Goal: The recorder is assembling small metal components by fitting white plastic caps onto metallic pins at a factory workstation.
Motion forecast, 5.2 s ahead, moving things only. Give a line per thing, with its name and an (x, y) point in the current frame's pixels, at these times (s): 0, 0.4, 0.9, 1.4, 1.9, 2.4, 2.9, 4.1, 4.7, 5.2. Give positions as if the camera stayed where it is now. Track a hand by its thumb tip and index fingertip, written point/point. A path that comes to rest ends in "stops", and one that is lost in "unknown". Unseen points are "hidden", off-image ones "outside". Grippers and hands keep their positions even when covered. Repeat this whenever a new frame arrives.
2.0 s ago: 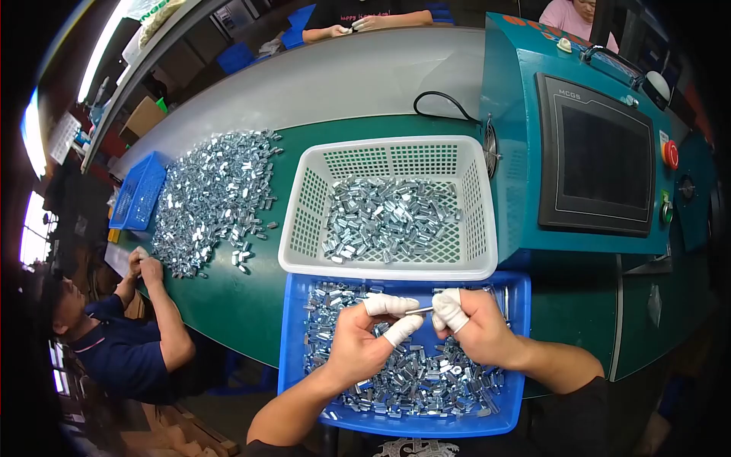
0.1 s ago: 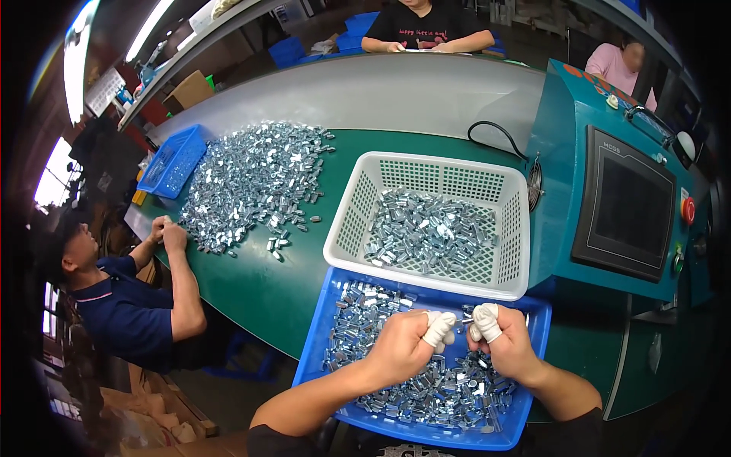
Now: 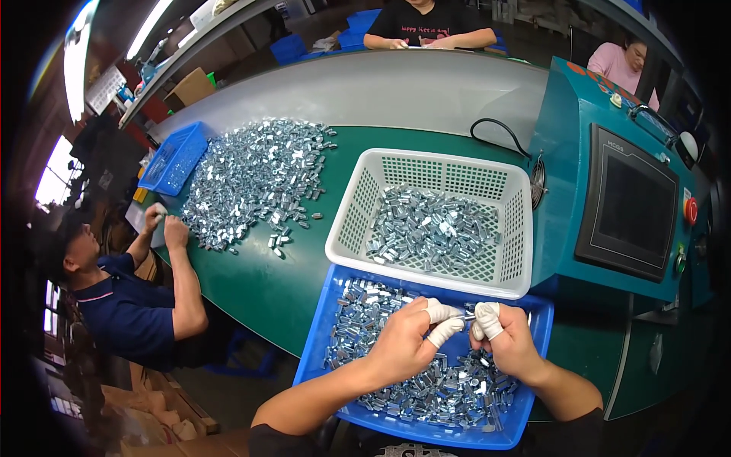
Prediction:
steel gauge pin: (471, 318) (473, 309) (477, 299) (477, 298) (480, 300) (467, 308) (467, 319) hidden (485, 289) (507, 267)
silver hex coupling nut: hidden hidden hidden hidden hidden (442, 311) (448, 322) (469, 330) hidden hidden
left hand: (456, 324)/(455, 320) (463, 330)/(469, 309) (424, 288)/(423, 269) (441, 324)/(430, 311) (429, 333)/(429, 318) (451, 324)/(446, 307) (453, 331)/(450, 318) (472, 343)/(464, 318) (411, 273)/(403, 247) (486, 416)/(504, 399)
right hand: (481, 309)/(479, 337) (476, 298)/(475, 336) (496, 283)/(486, 317) (498, 281)/(487, 315) (498, 282)/(488, 317) (483, 299)/(476, 327) (477, 307)/(473, 338) (474, 303)/(481, 348) (507, 272)/(496, 307) (526, 257)/(508, 294)

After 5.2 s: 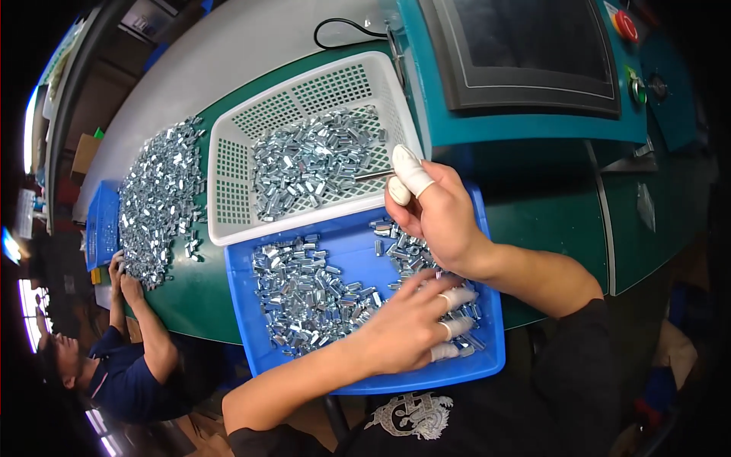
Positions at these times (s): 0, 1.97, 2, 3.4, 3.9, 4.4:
steel gauge pin: (377, 175) (376, 207) (378, 205) (377, 203) (373, 203) (369, 203)
left hand: (453, 347)/(466, 321) (372, 269)/(386, 247) (371, 268)/(386, 242) (438, 361)/(475, 346) (454, 359)/(460, 347) (419, 338)/(422, 327)
right hand: (398, 153)/(397, 205) (396, 181)/(396, 227) stops

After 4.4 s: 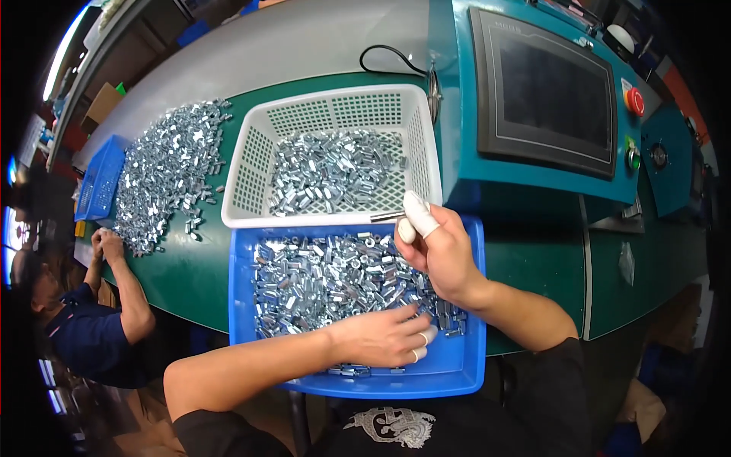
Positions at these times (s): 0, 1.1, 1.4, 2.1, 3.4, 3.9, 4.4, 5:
steel gauge pin: (391, 216) (393, 220) (396, 224) (390, 216) (384, 245) (388, 245) (392, 238) (396, 230)
silver hex coupling nut: hidden hidden hidden (381, 276) (368, 253) (375, 257) (372, 273) hidden
left hand: (404, 352)/(408, 342) (386, 374)/(415, 362) (403, 356)/(418, 344) (383, 288)/(375, 280) (371, 285)/(349, 240) (379, 288)/(364, 251) (379, 281)/(368, 260) (322, 229)/(305, 200)
right hand: (412, 196)/(404, 234) (413, 201)/(409, 240) (416, 204)/(411, 244) (414, 194)/(408, 235) (392, 227)/(396, 268) (395, 221)/(407, 271) (385, 242)/(383, 291) (412, 201)/(417, 255)

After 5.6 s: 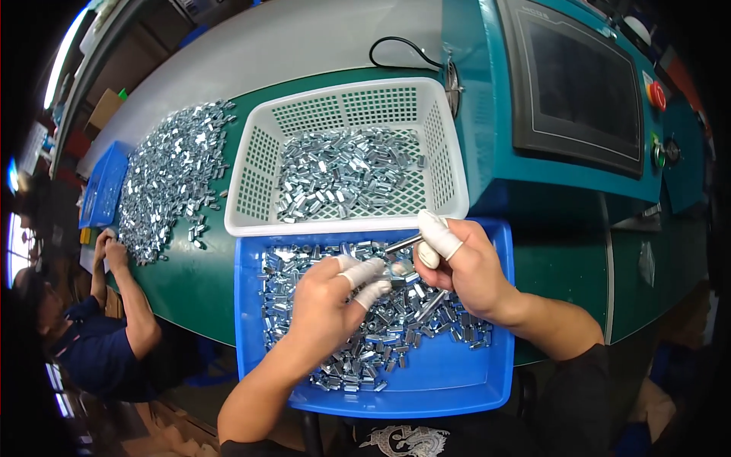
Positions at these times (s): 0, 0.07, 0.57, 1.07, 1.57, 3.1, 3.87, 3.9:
steel gauge pin: (405, 242) (407, 242) (412, 239) (419, 232) (406, 235) hidden (403, 238) (404, 236)
thin needle with translucent plastic cap: (389, 271) (385, 267) (377, 263) (462, 364) stops
left hand: (381, 290)/(379, 267) (379, 286)/(377, 261) (368, 281)/(365, 259) (396, 303)/(395, 277) (380, 287)/(369, 277) (361, 289)/(352, 281) (381, 305)/(379, 295) (384, 303)/(382, 293)
right hand: (427, 216)/(425, 261) (427, 216)/(427, 263) (437, 212)/(436, 262) (447, 202)/(440, 257) (429, 208)/(428, 257) (388, 273)/(386, 287) (434, 209)/(428, 260) (432, 209)/(427, 261)

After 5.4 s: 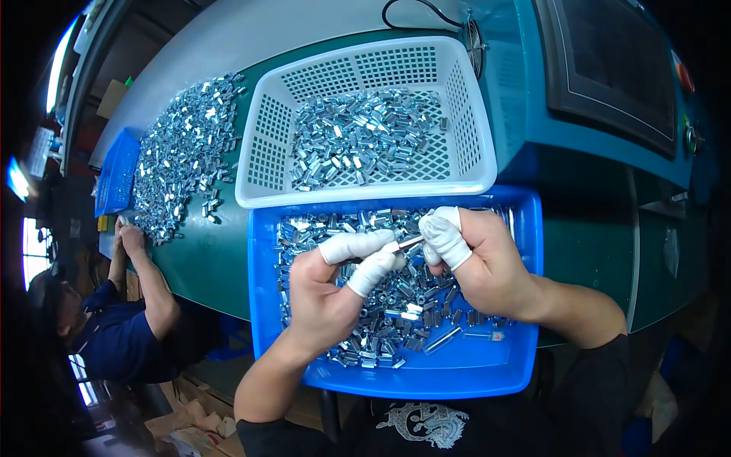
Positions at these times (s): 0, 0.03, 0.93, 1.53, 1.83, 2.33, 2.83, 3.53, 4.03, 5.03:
steel gauge pin: (413, 241) (413, 241) (417, 251) (420, 258) (392, 271) (390, 254) (391, 247) (417, 235) (421, 237) (417, 250)
silver hex coupling nut: (391, 248) (392, 248) (429, 223) (403, 264) hidden hidden hidden hidden hidden hidden
silver hex coupling nut: hidden hidden hidden hidden hidden hidden hidden (386, 241) (391, 245) (394, 254)
left hand: (383, 261)/(381, 237) (387, 264)/(383, 241) (417, 279)/(366, 195) (397, 256)/(395, 264) (375, 249)/(385, 279) (320, 193)/(314, 180) (383, 269)/(382, 250) (385, 252)/(372, 235) (381, 255)/(386, 228) (338, 246)/(384, 243)
right hand: (424, 230)/(426, 257) (424, 232)/(426, 258) (437, 194)/(451, 259) (433, 247)/(438, 272) (404, 271)/(423, 274) (411, 235)/(423, 259) (414, 231)/(416, 262) (440, 211)/(445, 255) (437, 220)/(445, 260) (431, 241)/(442, 267)

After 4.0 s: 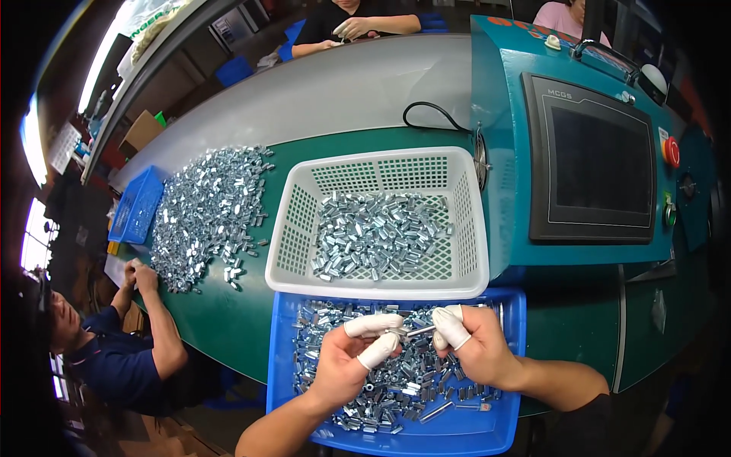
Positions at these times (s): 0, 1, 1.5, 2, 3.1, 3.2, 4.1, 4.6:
steel gauge pin: (424, 330) (420, 341) (430, 318) (424, 322) (423, 324) (423, 324) (415, 338) (424, 315)
left hand: (391, 342)/(396, 320) (360, 336)/(394, 333) (389, 329)/(384, 317) (399, 341)/(389, 321) (395, 338)/(396, 315) (395, 338)/(396, 315) (388, 334)/(398, 352) (365, 303)/(363, 285)
right hand: (438, 318)/(442, 348) (431, 336)/(439, 354) (451, 309)/(445, 339) (446, 311)/(440, 341) (440, 310)/(438, 341) (438, 312)/(438, 342) (425, 333)/(429, 351) (442, 307)/(439, 339)

